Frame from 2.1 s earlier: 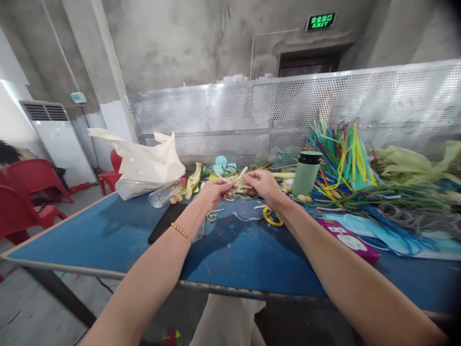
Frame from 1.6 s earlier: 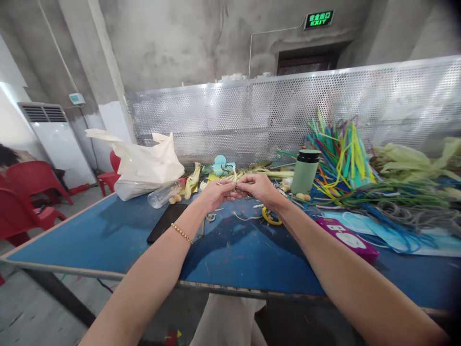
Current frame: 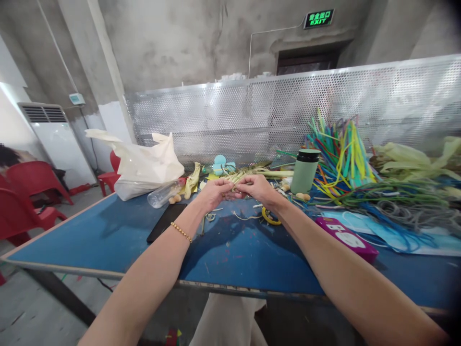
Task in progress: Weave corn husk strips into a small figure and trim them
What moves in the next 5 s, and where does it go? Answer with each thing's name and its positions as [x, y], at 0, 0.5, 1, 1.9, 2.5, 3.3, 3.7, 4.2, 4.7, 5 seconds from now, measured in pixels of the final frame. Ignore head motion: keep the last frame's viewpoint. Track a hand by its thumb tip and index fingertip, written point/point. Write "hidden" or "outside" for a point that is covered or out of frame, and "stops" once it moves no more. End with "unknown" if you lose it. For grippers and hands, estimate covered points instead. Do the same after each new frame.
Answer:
right hand: [234, 187]/[237, 190] [233, 186]/[238, 189] [236, 185]/[238, 187] [232, 186]/[233, 184] [233, 185]/[236, 185] [238, 175]/[240, 178] [231, 184]/[233, 189] [231, 181]/[237, 187] stops

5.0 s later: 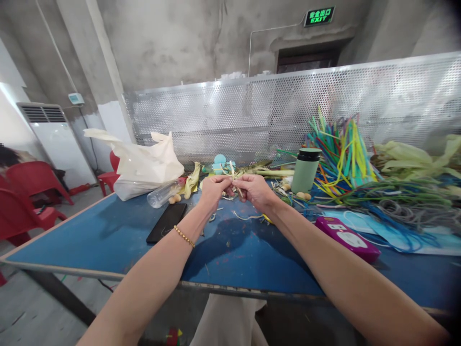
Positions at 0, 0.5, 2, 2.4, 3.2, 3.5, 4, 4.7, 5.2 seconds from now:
woven corn husk strips: [233, 180] [233, 179] [236, 187] [237, 191] [233, 189] [234, 188] [234, 190] [234, 188] [234, 192]
left hand: [235, 180]/[234, 181] [236, 176]/[234, 185] [241, 187]/[237, 192] [240, 193]/[236, 194] [235, 186]/[233, 190] [238, 187]/[233, 190] [238, 192]/[233, 192] [236, 189]/[235, 190] [232, 196]/[231, 197]
right hand: [230, 181]/[237, 187] [228, 182]/[237, 190] [234, 185]/[242, 190] [233, 188]/[239, 192] [233, 188]/[237, 194] [233, 190]/[235, 195] [234, 194]/[236, 197] stops

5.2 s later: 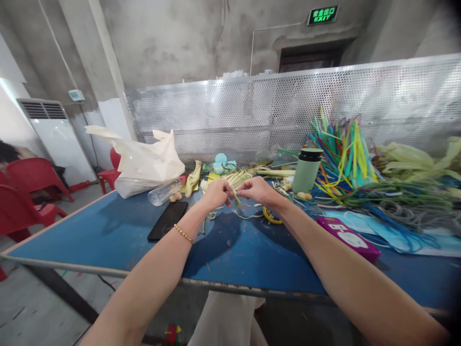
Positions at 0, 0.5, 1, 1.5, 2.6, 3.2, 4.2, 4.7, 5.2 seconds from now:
left hand: [233, 195]/[232, 196] [233, 194]/[232, 195] [232, 192]/[232, 192] [238, 191]/[236, 193] [242, 195]/[237, 197] [240, 184]/[240, 190] [240, 191]/[238, 193] [237, 188]/[236, 189] [240, 191]/[236, 190]
right hand: [237, 193]/[238, 196] [236, 193]/[236, 195] [237, 192]/[236, 193] [234, 189]/[240, 193] [234, 189]/[240, 192] [233, 185]/[240, 188] [234, 185]/[239, 187] [235, 185]/[241, 193] [236, 190]/[240, 192]

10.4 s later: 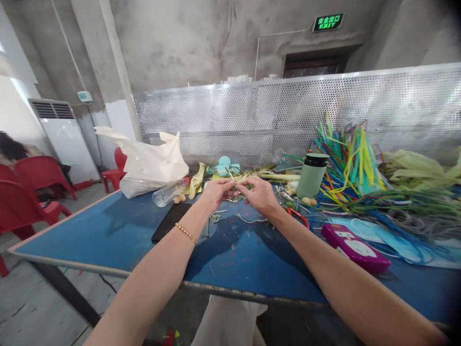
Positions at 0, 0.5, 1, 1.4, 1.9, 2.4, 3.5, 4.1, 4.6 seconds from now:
woven corn husk strips: [237, 182] [238, 183] [236, 183] [241, 184] [240, 187] [239, 186] [241, 190] [243, 191] [246, 185]
left hand: [240, 181]/[237, 183] [242, 184]/[239, 185] [241, 182]/[237, 186] [240, 183]/[237, 186] [242, 187]/[236, 186] [241, 187]/[236, 186] [247, 193]/[243, 193] [246, 195]/[242, 195] [239, 171]/[243, 183]
right hand: [238, 185]/[240, 190] [237, 186]/[241, 193] [233, 188]/[238, 194] [250, 172]/[249, 178] [240, 188]/[242, 191] [239, 186]/[241, 189] [239, 184]/[245, 189] [240, 183]/[245, 189] [245, 175]/[250, 183]

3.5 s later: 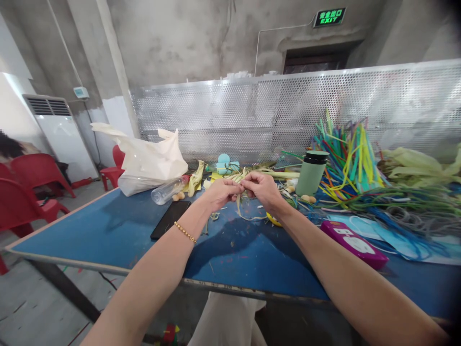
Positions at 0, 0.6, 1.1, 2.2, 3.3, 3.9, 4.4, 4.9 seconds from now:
left hand: [246, 191]/[242, 191] [246, 192]/[242, 193] [238, 168]/[242, 181] [248, 189]/[242, 192] [241, 185]/[241, 182] [238, 186]/[236, 184] [237, 187]/[236, 183] [241, 188]/[239, 183]
right hand: [239, 181]/[244, 186] [239, 181]/[244, 186] [244, 172]/[250, 180] [240, 178]/[246, 186] [239, 184]/[242, 188] [236, 185]/[239, 186] [235, 186]/[236, 187] [237, 181]/[243, 188]

